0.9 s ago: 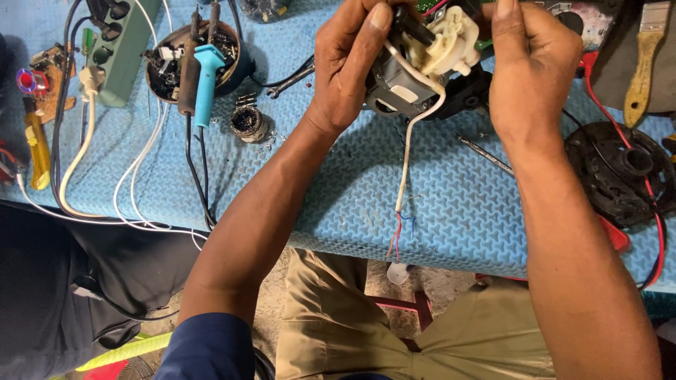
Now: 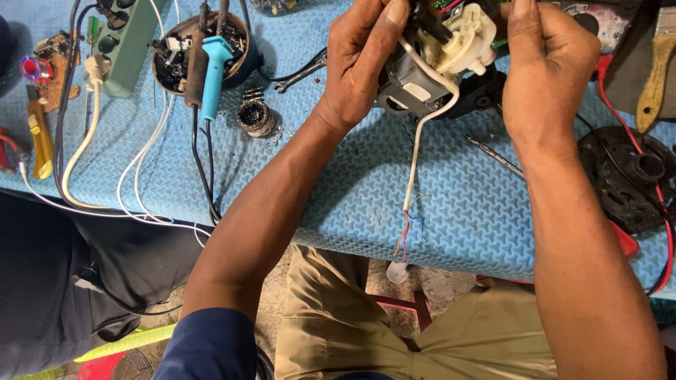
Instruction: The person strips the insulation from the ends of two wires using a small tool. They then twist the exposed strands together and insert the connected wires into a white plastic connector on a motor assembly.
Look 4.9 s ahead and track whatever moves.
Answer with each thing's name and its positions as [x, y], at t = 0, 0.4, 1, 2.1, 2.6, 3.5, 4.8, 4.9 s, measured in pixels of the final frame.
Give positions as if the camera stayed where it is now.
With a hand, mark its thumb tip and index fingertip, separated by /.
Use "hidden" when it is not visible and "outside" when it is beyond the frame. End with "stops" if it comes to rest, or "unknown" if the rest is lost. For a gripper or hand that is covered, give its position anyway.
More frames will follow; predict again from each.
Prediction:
left hand: [393, 16]/[420, 10] [389, 15]/[415, 23] [389, 20]/outside [389, 16]/[419, 6] [392, 20]/[419, 1] [392, 19]/[408, 30] [392, 25]/[415, 6] [393, 25]/[413, 7]
right hand: [521, 6]/[495, 27] [520, 5]/[496, 29] [516, 7]/[519, 61] [518, 2]/[528, 59] [515, 6]/[514, 56] [511, 2]/[522, 59] [508, 9]/[516, 63] [508, 11]/[512, 61]

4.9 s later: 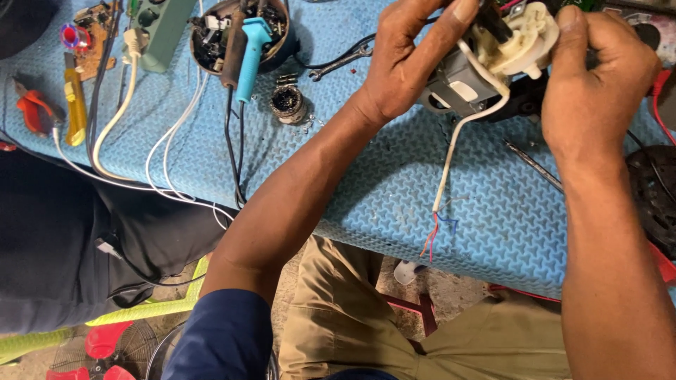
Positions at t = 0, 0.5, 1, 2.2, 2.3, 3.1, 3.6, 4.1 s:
grey fan motor with white gearbox and cable: [482, 61] [481, 62] [480, 62] [480, 55] [478, 54] [508, 47] [518, 49] [507, 47]
left hand: [460, 15]/outside [459, 23]/outside [459, 20]/outside [409, 37]/[437, 20] unknown
right hand: [574, 11]/[571, 65] [577, 14]/[559, 56] [573, 13]/[559, 56] [563, 30]/[547, 41] [555, 28]/[537, 40] [569, 28]/outside [575, 31]/outside [561, 27]/outside

